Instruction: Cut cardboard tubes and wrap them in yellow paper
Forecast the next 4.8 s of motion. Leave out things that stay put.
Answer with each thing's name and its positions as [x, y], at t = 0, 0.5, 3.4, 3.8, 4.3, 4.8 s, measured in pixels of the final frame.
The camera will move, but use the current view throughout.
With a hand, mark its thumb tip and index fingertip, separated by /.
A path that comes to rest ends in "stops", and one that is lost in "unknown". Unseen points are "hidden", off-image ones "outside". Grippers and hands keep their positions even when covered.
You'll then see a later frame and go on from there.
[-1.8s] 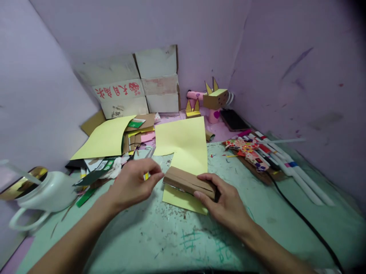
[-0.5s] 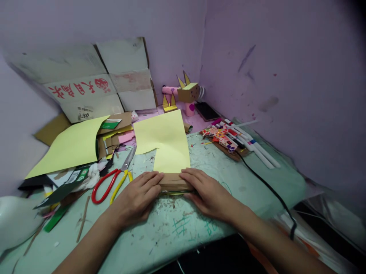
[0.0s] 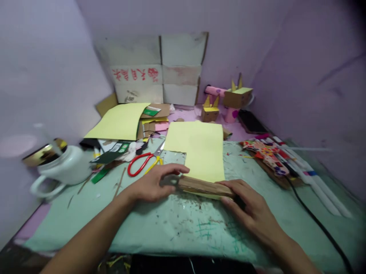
long brown cardboard tube: [206, 188] [203, 183] [183, 162] [221, 190] [224, 192] [227, 196]
L-shaped yellow paper sheet: [200, 148] [192, 152] [187, 162] stops
left hand: [175, 191]/[188, 175] [176, 178]/[182, 174] [183, 172]/[175, 153] [210, 198]/[218, 182] [208, 200]/[222, 185] [213, 209]/[227, 191]
right hand: [224, 198]/[218, 186] [222, 193]/[219, 184] [261, 234]/[251, 213] [250, 218]/[248, 201] [247, 215]/[242, 201] [248, 214]/[249, 210]

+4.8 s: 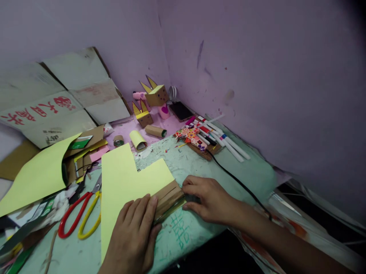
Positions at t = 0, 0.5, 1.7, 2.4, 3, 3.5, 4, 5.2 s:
long brown cardboard tube: [164, 201] [162, 200] [159, 198] [159, 202] [156, 207] stops
L-shaped yellow paper sheet: [129, 184] [129, 184] [129, 184] [133, 184] [134, 190] stops
left hand: [155, 222]/[158, 199] [151, 217]/[157, 194] [152, 227]/[155, 198] [147, 225]/[156, 200] [122, 246]/[130, 247] [120, 240]/[125, 249] [122, 240]/[126, 243] [136, 231]/[132, 244]
right hand: [185, 207]/[185, 202] [183, 208]/[183, 198] [182, 197]/[178, 202] [179, 198]/[181, 206] [178, 201]/[182, 207] [180, 204]/[182, 210] [182, 201]/[187, 203] [181, 211]/[182, 209]

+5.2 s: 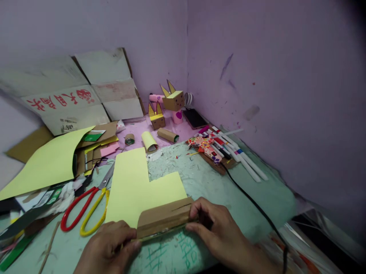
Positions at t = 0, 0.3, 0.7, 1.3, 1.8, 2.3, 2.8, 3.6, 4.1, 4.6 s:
left hand: [141, 239]/[135, 252] [137, 238]/[135, 253] [136, 238]/[136, 249] [137, 235]/[139, 244] [136, 245]/[132, 248] [137, 249]/[134, 249] [138, 253]/[133, 251] [139, 249]/[127, 262] [141, 245]/[127, 257] [140, 247]/[127, 257]
right hand: [190, 225]/[192, 223] [191, 223]/[194, 224] [189, 221]/[195, 223] [189, 220]/[196, 218] [190, 219]/[197, 218] [190, 221]/[197, 220] [190, 221]/[197, 220] [190, 221]/[197, 217] [190, 220]/[195, 217] [189, 220]/[194, 214]

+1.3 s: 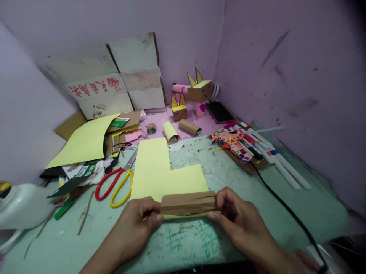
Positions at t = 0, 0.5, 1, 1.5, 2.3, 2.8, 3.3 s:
left hand: [161, 215]/[162, 223] [159, 223]/[156, 225] [160, 227]/[157, 227] [161, 231]/[156, 228] [162, 228]/[152, 236] [164, 225]/[153, 232] [163, 226]/[152, 232]

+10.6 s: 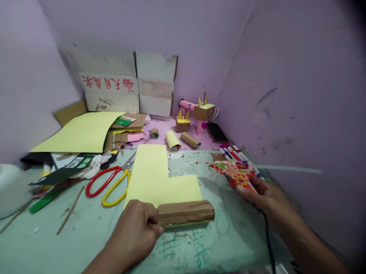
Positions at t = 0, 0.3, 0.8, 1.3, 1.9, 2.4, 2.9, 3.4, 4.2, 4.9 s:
colorful patterned glue gun: [234, 174] [223, 163] [225, 169] stops
left hand: [155, 229]/[149, 233] [156, 228]/[148, 231] [160, 227]/[151, 230] [160, 227]/[155, 218] [158, 218]/[143, 219] [159, 216]/[146, 218] [152, 218]/[152, 224] [154, 212]/[150, 225] [154, 210]/[151, 222] [151, 203]/[153, 208]
right hand: [239, 185]/[235, 182] [223, 167]/[223, 167] [208, 231]/[211, 190] [206, 240]/[202, 190] [204, 227]/[203, 186] [205, 219]/[201, 188] [204, 214]/[200, 190] [205, 215]/[198, 190] [203, 213]/[197, 190] [202, 214]/[197, 195]

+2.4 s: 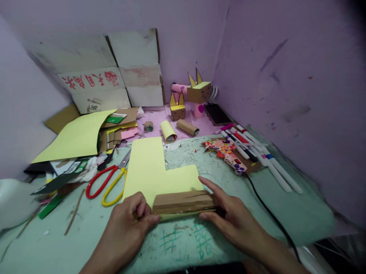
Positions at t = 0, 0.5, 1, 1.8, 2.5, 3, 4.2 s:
L-shaped yellow paper sheet: [156, 177] [155, 178] [156, 177] [157, 177] [155, 179] [154, 194] [154, 182]
left hand: [154, 213]/[139, 217] [147, 216]/[147, 222] [148, 210]/[144, 223] [148, 208]/[146, 219] [139, 204]/[145, 206] [172, 174]/[175, 162] [143, 224]/[142, 234]
right hand: [203, 210]/[198, 178] [202, 206]/[197, 180] [204, 206]/[195, 181] [201, 204]/[195, 181] [201, 205]/[195, 186] [203, 210]/[194, 193] [202, 209]/[195, 190]

